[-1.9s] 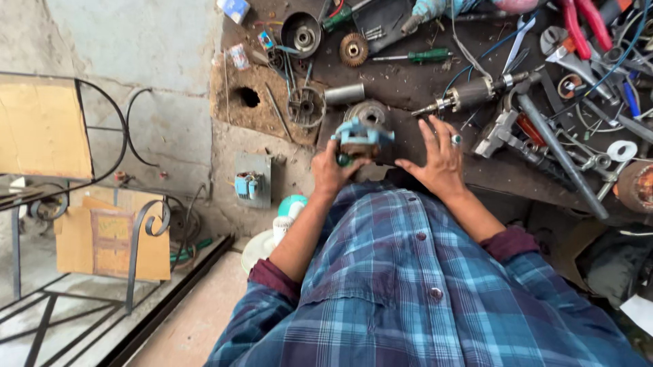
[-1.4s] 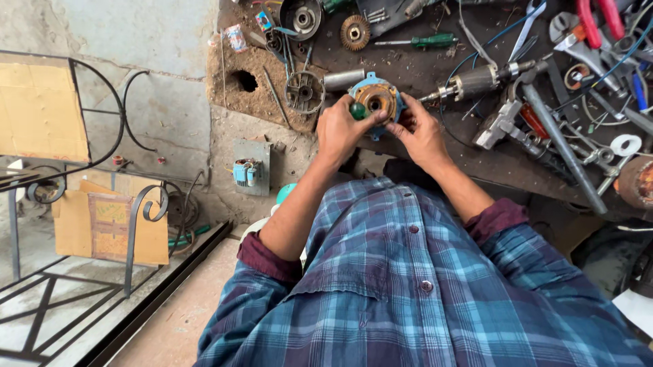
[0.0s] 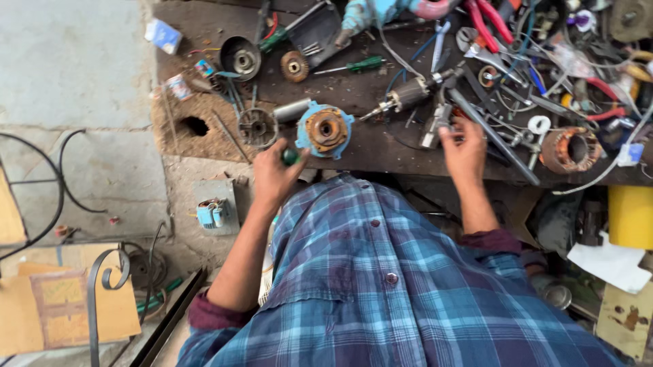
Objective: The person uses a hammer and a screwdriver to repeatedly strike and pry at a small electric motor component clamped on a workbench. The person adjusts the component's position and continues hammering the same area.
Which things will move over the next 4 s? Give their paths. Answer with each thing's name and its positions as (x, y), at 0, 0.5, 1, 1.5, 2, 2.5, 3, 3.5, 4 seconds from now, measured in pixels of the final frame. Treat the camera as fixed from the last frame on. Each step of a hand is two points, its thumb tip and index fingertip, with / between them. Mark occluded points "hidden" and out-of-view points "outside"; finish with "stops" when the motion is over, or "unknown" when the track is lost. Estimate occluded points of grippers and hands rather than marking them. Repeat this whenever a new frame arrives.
large green-handled screwdriver: (290, 157) (356, 168) (351, 145) (343, 125) (342, 118) (342, 109) (344, 106) (352, 117) (347, 118)
claw hammer with gray metal handle: (486, 127) (488, 124) (499, 119) (434, 148) (421, 149) (427, 141) (408, 143) (425, 144) (410, 157)
left hand: (309, 154)/(288, 158) (383, 175)/(375, 169) (380, 156)/(367, 154) (372, 128)/(361, 121) (375, 119)/(356, 115) (369, 106)/(357, 100) (377, 111)/(364, 103) (381, 123)/(368, 118) (372, 127)/(363, 118)
right hand: (441, 131)/(453, 121) (473, 120)/(490, 116) (500, 143)/(492, 160) (431, 173)/(434, 184) (420, 175)/(422, 183) (406, 186)/(420, 185) (411, 171)/(417, 185) (427, 175)/(423, 187) (414, 185)/(417, 196)

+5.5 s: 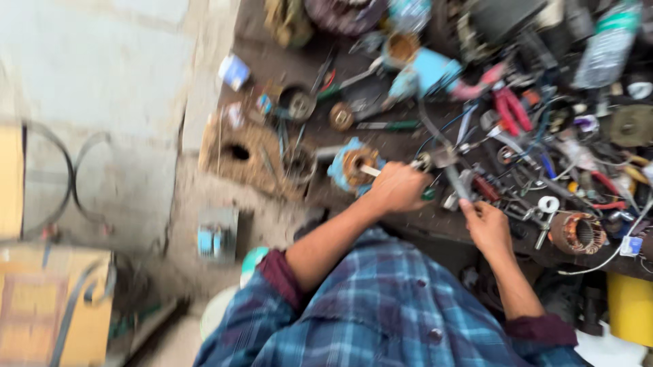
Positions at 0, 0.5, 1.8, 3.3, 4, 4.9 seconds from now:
blue motor housing with rusty center: (356, 166) (356, 166) (365, 184) (350, 184) (352, 188) (349, 177)
large green-handled screwdriver: (403, 185) (398, 188) (298, 226) (323, 188) (329, 199) (305, 193)
claw hammer with gray metal handle: (458, 187) (462, 148) stops
left hand: (426, 200)/(419, 191) (428, 200)/(418, 191) (316, 212)/(314, 224) (345, 187)/(320, 177) (353, 196)/(329, 193) (322, 185)/(313, 190)
right hand: (462, 202)/(466, 215) (458, 157)/(476, 148) (365, 213)/(376, 166) (356, 209)/(367, 178) (370, 202)/(373, 186) (387, 197)/(388, 179)

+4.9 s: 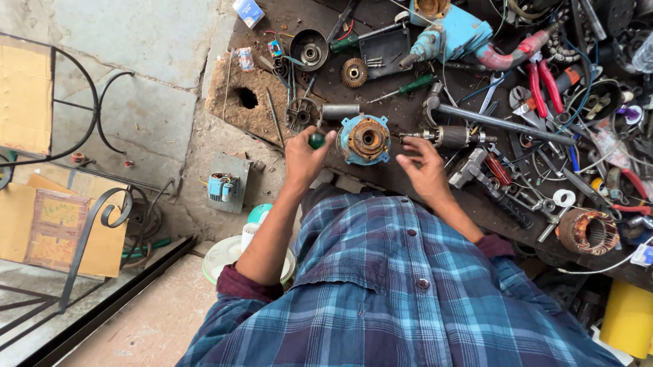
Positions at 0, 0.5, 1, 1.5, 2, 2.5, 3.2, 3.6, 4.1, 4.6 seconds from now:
large green-handled screwdriver: (316, 140) (417, 177) (338, 154) (404, 186) (413, 169) (400, 133) (406, 116) (413, 136) (412, 132) (405, 118)
claw hammer with gray metal handle: (493, 122) (493, 122) (493, 122) (495, 133) (508, 141) (513, 203) (491, 182) (494, 184) (501, 201) (501, 202)
left hand: (334, 133)/(325, 139) (435, 199)/(439, 186) (370, 152)/(352, 149) (435, 202)/(417, 195) (445, 193)/(432, 183) (429, 132)/(416, 134) (432, 111)/(419, 112) (443, 140)/(430, 135) (438, 148)/(426, 140) (430, 131)/(421, 126)
right hand: (400, 158)/(405, 141) (444, 158)/(437, 151) (469, 180)/(478, 176) (472, 132)/(486, 120) (472, 129)/(490, 125) (481, 208)/(480, 214) (459, 185)/(459, 198) (459, 181)/(458, 197) (457, 188)/(450, 198) (451, 189)/(447, 200)

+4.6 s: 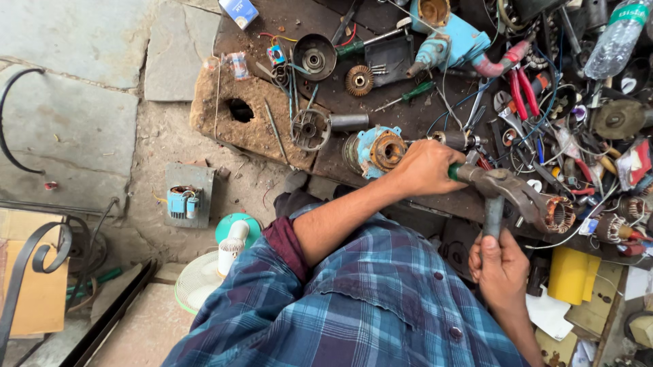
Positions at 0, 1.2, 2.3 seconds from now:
large green-handled screwdriver: (436, 166) (449, 165) (447, 172)
claw hammer with gray metal handle: (494, 217) (541, 231) (517, 228)
left hand: (466, 183)/(453, 175) (479, 178)/(469, 167) (472, 182)/(461, 176)
right hand: (489, 241)/(480, 248) (527, 249)/(518, 260) (512, 245)/(506, 262)

